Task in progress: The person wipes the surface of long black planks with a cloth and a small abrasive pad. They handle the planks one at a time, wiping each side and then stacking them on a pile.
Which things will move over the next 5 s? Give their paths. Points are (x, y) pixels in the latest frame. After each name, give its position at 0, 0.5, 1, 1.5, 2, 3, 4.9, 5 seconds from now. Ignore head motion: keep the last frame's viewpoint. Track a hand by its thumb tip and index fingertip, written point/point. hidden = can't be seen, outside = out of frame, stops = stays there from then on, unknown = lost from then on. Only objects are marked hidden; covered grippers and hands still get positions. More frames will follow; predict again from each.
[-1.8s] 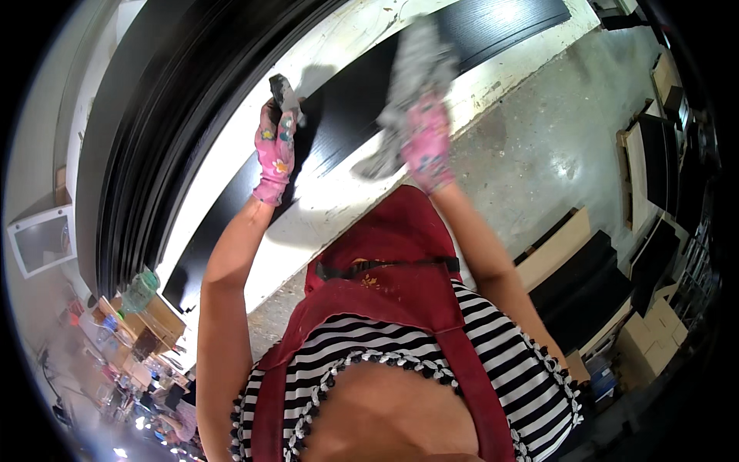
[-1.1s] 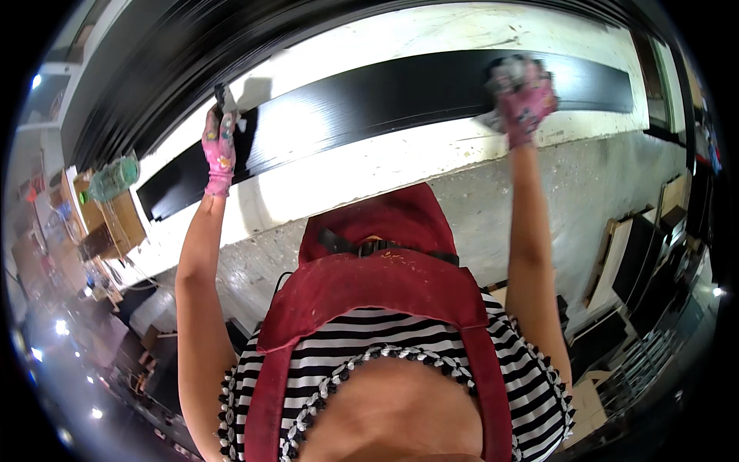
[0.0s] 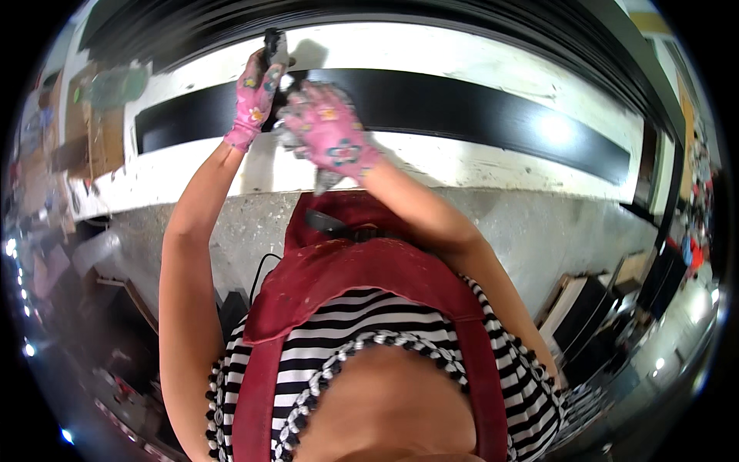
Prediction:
grey wiping cloth: (307, 133) (471, 144) (284, 131) (294, 115) (174, 130) (200, 152) (233, 161) (234, 149)
small grey abrasive pad: (275, 49) (196, 84) (183, 68) (147, 125) (133, 144) (155, 120) (156, 167) (135, 121)
long black plank: (387, 102) (387, 102) (387, 102) (311, 82) (251, 104) (231, 139) (216, 135) (224, 136)
left hand: (272, 65)/(267, 52) (200, 84)/(197, 78) (189, 83)/(176, 79) (145, 136)/(147, 126) (128, 156)/(138, 135) (168, 128)/(160, 120) (230, 120)/(211, 102) (236, 125)/(215, 105)
right hand: (305, 142)/(294, 108) (471, 147)/(448, 111) (293, 121)/(254, 101) (293, 110)/(252, 84) (155, 126)/(141, 110) (170, 129)/(164, 100) (154, 167)/(148, 148) (140, 136)/(137, 116)

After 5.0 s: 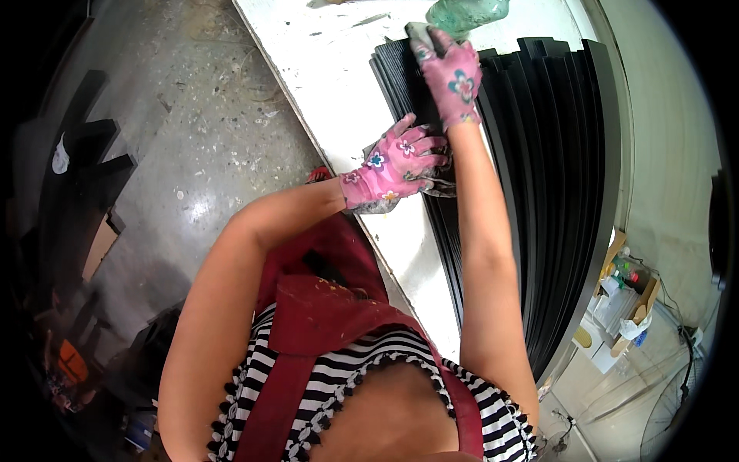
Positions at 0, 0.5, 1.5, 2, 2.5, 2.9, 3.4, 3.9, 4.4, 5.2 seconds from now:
grey wiping cloth: (398, 185) (385, 188) (392, 186) (372, 193) (388, 192) (387, 198) (419, 237) (428, 250) (447, 279) (468, 325)
small grey abrasive pad: (419, 38) (344, 74) (426, 40) (432, 58) (483, 232) (471, 176) (481, 223) (488, 304) (491, 346) (494, 337)
long black plank: (446, 214) (445, 207) (448, 203) (460, 199) (471, 217) (478, 251) (486, 281) (486, 309) (485, 330) (487, 357)
left hand: (426, 184)/(446, 159) (426, 184)/(440, 154) (416, 176)/(437, 164) (398, 186)/(420, 191) (397, 188)/(425, 195) (398, 193)/(422, 199) (427, 227)/(446, 232) (438, 240)/(454, 244) (461, 269)/(470, 270) (481, 317)/(499, 317)
right hand: (400, 49)/(419, 34) (356, 75)/(365, 55) (423, 52)/(440, 38) (422, 73)/(441, 61) (473, 233)/(488, 226) (461, 188)/(469, 186) (468, 233)/(479, 230) (485, 305)/(489, 305) (490, 340)/(491, 339) (488, 340)/(490, 339)

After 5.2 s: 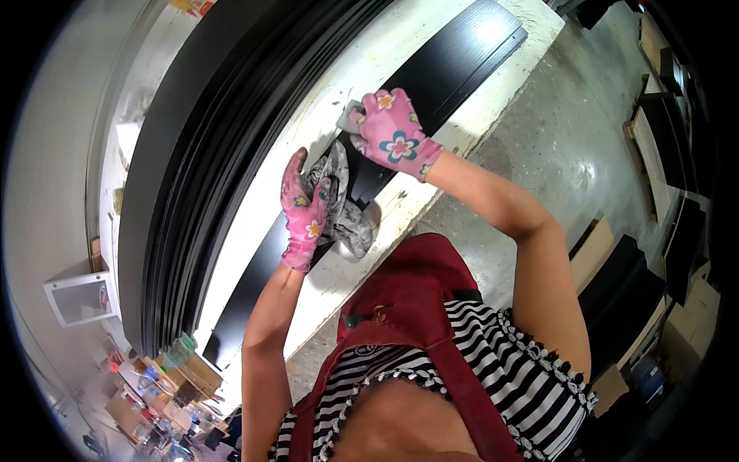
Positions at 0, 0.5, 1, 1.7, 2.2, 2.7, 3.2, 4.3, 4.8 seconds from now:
small grey abrasive pad: (352, 117) (435, 29) outside outside (437, 25) outside (538, 39) (475, 74) (526, 29)
long black plank: (358, 167) (372, 149) (377, 144) (379, 140) (374, 143) (373, 146) (377, 139) (370, 139) (372, 143)
left hand: (323, 184)/(304, 156) (326, 181)/(312, 153) (335, 193)/(315, 160) (331, 192)/(314, 163) (332, 196)/(308, 163) (317, 188)/(307, 164) (317, 182)/(305, 163) (312, 178)/(304, 162) (321, 177)/(309, 160)
right hand: (361, 128)/(362, 117) (434, 38)/(435, 30) outside outside (435, 37)/(440, 31) outside (544, 42)/(533, 25) (469, 94)/(478, 68) (518, 34)/(529, 24)

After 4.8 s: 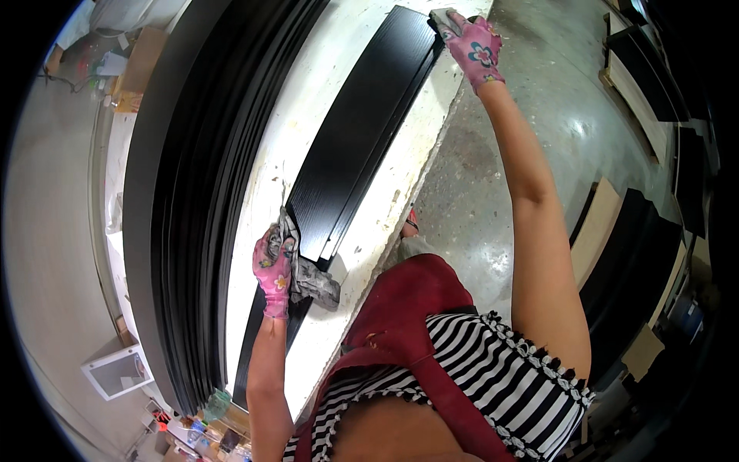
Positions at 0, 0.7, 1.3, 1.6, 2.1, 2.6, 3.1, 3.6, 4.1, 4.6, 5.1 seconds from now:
grey wiping cloth: (301, 268) (305, 264) (311, 257) (297, 270) (276, 355) stops
small grey abrasive pad: (445, 22) (410, 86) (393, 122) (337, 261) (326, 265) (309, 288) (332, 241) (313, 286) (315, 273) (295, 313) (332, 236)
long black plank: (326, 196) (328, 198) (323, 207) (312, 225) (312, 246) (298, 275) (288, 295) (285, 302) (285, 303) (295, 274) (292, 287)
left hand: (288, 242)/(273, 230) (291, 237)/(276, 226) (292, 229)/(278, 217) (272, 255)/(263, 235) (252, 346)/(241, 335) stops
right hand: (437, 32)/(447, 14) (407, 100)/(408, 76) (392, 142)/(390, 122) (350, 274)/(339, 250) (343, 272)/(327, 258) (326, 295)/(314, 289) (348, 251)/(326, 245) (329, 295)/(307, 289) (334, 277)/(311, 273) (307, 316)/(287, 304) (354, 242)/(327, 239)

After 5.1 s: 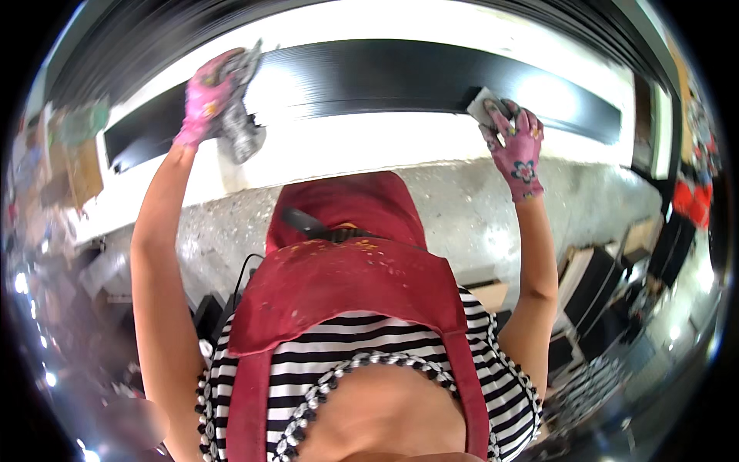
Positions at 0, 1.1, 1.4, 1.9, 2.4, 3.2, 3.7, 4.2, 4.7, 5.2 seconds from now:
grey wiping cloth: (238, 113) (142, 175) (152, 170) (152, 174) (153, 170) (151, 173) (135, 169) (117, 170) (83, 201) (85, 203)
small grey abrasive pad: (485, 106) (240, 112) (179, 130) (227, 115) (329, 102) (371, 105) (229, 115) (149, 144) (122, 158) (121, 159)
long black plank: (364, 76) (218, 96) (224, 94) (218, 98) (283, 84) (305, 79) (213, 100) (166, 116) (89, 192) (92, 191)
left hand: (232, 75)/(240, 52) (130, 154)/(127, 116) (140, 141)/(138, 116) (140, 140)/(137, 118) (134, 147)/(130, 126) (127, 154)/(125, 126) (117, 153)/(115, 133) (115, 135)/(122, 117) (67, 187)/(72, 173) (69, 186)/(73, 173)
right hand: (486, 128)/(485, 103) (259, 124)/(235, 112) (199, 140)/(184, 128) (246, 132)/(226, 115) (341, 124)/(326, 106) (380, 128)/(366, 104) (249, 128)/(226, 114) (163, 146)/(147, 141) (132, 161)/(123, 156) (132, 160)/(122, 157)

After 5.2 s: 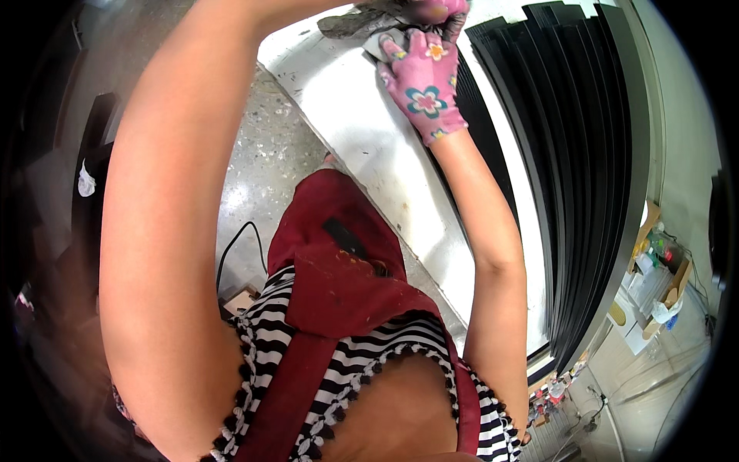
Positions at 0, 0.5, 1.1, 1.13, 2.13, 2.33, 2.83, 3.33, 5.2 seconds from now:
grey wiping cloth: (358, 22) (379, 53) (449, 177) (441, 165) (464, 231) (480, 246) (484, 238) (471, 215) (495, 315)
small grey abrasive pad: (385, 44) (511, 219) (529, 220) (528, 217) (527, 210) (533, 215) (523, 209) (500, 135) (493, 113)
long black plank: (475, 156) (473, 176) (473, 176) (471, 174) (486, 204) (489, 212) (512, 250) (500, 248) (488, 245)
left hand: outside (450, 52)/(464, 50) (466, 149)/(492, 145) (457, 133)/(483, 129) (483, 212)/(515, 210) (497, 237)/(522, 208) (499, 229)/(521, 188) (492, 150)/(502, 129) (482, 124)/(489, 107)
right hand: (389, 71)/(388, 47) (506, 227)/(520, 211) (531, 219)/(542, 215) (530, 219)/(542, 215) (525, 212)/(539, 208) (537, 220)/(545, 212) (516, 246)/(533, 214) (461, 209)/(490, 201) (504, 313)/(515, 314)

